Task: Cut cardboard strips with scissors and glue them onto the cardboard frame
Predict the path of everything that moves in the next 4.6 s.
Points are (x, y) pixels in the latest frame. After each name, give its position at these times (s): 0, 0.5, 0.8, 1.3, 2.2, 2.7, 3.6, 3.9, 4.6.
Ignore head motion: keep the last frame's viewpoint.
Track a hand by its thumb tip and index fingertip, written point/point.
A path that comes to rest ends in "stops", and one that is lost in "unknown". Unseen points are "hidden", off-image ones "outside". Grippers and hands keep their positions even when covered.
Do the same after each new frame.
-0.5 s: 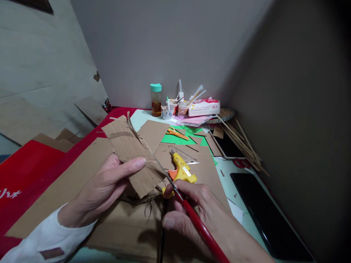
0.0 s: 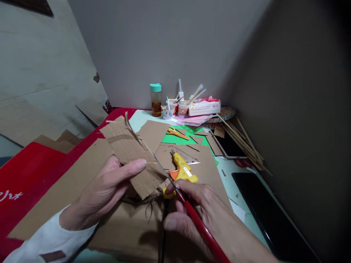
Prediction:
brown cardboard strip: (132, 156) (132, 157) (134, 157) (129, 154) (132, 157) (136, 162) (143, 171) stops
left hand: (150, 160)/(152, 141) (151, 159)/(154, 142) (152, 161)/(154, 145) (147, 156)/(149, 141) (149, 160)/(148, 142) (155, 164)/(157, 147) (159, 174)/(163, 153) (161, 177)/(166, 155) (161, 179)/(167, 161)
right hand: (155, 223)/(170, 211) (155, 219)/(172, 214) (160, 204)/(183, 218) (155, 228)/(179, 218) (167, 201)/(175, 213) (169, 201)/(173, 211) (160, 213)/(172, 210) (161, 210)/(172, 214) (156, 212)/(170, 209)

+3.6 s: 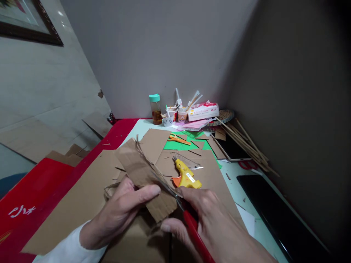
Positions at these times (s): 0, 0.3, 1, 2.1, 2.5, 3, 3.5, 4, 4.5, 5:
brown cardboard strip: (145, 180) (147, 180) (147, 179) (152, 187) (153, 186) (151, 187) (145, 180) (145, 181) (148, 180) (152, 183)
red-handled scissors: (183, 207) (183, 208) (182, 208) (186, 210) (187, 210) (188, 210) (188, 211) (186, 215) (184, 213) (185, 211)
left hand: (160, 181)/(164, 160) (162, 184)/(167, 163) (162, 186)/(168, 168) (170, 194)/(178, 176) (168, 195)/(176, 178) (157, 182)/(162, 171) (153, 176)/(157, 160) (155, 177)/(159, 164) (157, 176)/(160, 164) (161, 180)/(160, 176)
right hand: (164, 222)/(176, 218) (165, 218)/(177, 222) (160, 221)/(175, 218) (163, 215)/(174, 216) (165, 208)/(173, 223) unknown

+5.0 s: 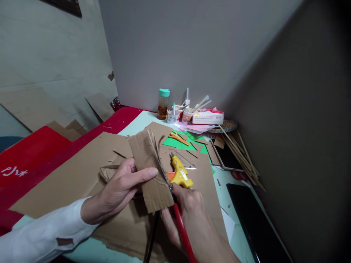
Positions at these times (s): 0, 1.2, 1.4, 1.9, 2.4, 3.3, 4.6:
brown cardboard strip: (150, 170) (143, 168) (139, 175) (134, 186) (148, 164) (128, 144) (136, 151)
red-handled scissors: (175, 202) (182, 194) (182, 195) (171, 204) (183, 190) (173, 200) (163, 200)
left hand: (160, 169)/(158, 166) (154, 171)/(156, 167) (147, 154)/(152, 165) (132, 135)/(141, 149) (163, 177)/(166, 167) (146, 154)/(147, 154) (150, 162)/(152, 165)
right hand: (166, 208)/(167, 210) (157, 197)/(166, 208) (160, 194)/(168, 211) (149, 211)/(168, 226) (163, 184)/(166, 198) (147, 221)/(154, 198) (153, 215)/(155, 203)

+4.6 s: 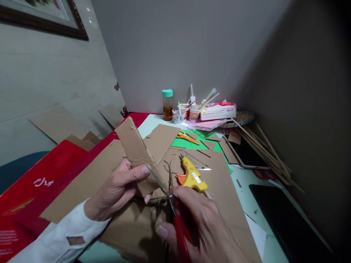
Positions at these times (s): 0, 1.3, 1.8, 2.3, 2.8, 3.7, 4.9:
brown cardboard strip: (139, 156) (141, 158) (142, 159) (145, 165) (149, 169) (150, 168) (156, 175)
left hand: (155, 167)/(158, 169) (159, 169)/(163, 170) (160, 168)/(163, 166) (163, 178)/(168, 173) (168, 182)/(172, 176) (167, 183)/(169, 179) (176, 187)/(164, 193)
right hand: (165, 224)/(165, 211) (165, 215)/(173, 221) (172, 204)/(172, 220) (164, 211)/(163, 217) (160, 211)/(169, 218) (150, 224)/(169, 215) (162, 206)/(169, 221)

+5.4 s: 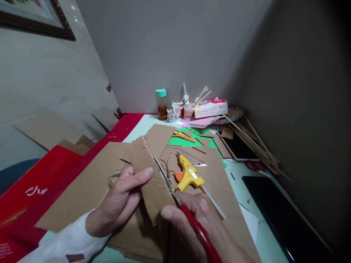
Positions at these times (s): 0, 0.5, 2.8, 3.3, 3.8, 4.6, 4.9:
brown cardboard strip: (151, 179) (144, 174) (135, 163) (146, 169) (147, 170) (151, 173) (149, 174)
red-handled scissors: (179, 204) (189, 190) (178, 206) (179, 210) (179, 208) (182, 209) (182, 209)
left hand: (157, 171)/(160, 160) (146, 161)/(149, 153) (145, 168)/(146, 163) (156, 176)/(160, 181) (159, 174)/(157, 176) (162, 177)/(160, 189) (157, 173)/(158, 180)
right hand: (160, 209)/(178, 229) (173, 194)/(169, 197) (160, 228)/(164, 214) (160, 228)/(163, 221) (164, 211)/(170, 227) (164, 208)/(162, 220) (168, 206)/(169, 225)

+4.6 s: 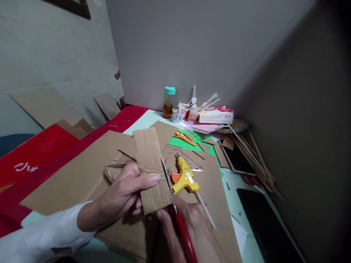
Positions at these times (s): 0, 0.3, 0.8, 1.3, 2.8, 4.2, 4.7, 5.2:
brown cardboard strip: (151, 169) (150, 170) (150, 181) (149, 181) (149, 185) (153, 197) (155, 201) (152, 202)
red-handled scissors: (176, 210) (177, 211) (177, 213) (176, 213) (176, 219) (172, 207) stops
left hand: (163, 176)/(158, 187) (160, 171)/(158, 178) (161, 170)/(158, 181) (161, 172)/(157, 189) (155, 174)/(162, 165) (164, 183)/(157, 198) (165, 186)/(171, 178) (166, 188)/(169, 169)
right hand: (159, 207)/(154, 218) (163, 205)/(161, 224) (158, 228)/(155, 221) (163, 219)/(157, 228) (153, 232)/(154, 205) (166, 248)/(156, 208) (169, 259)/(150, 203) (169, 250)/(153, 221)

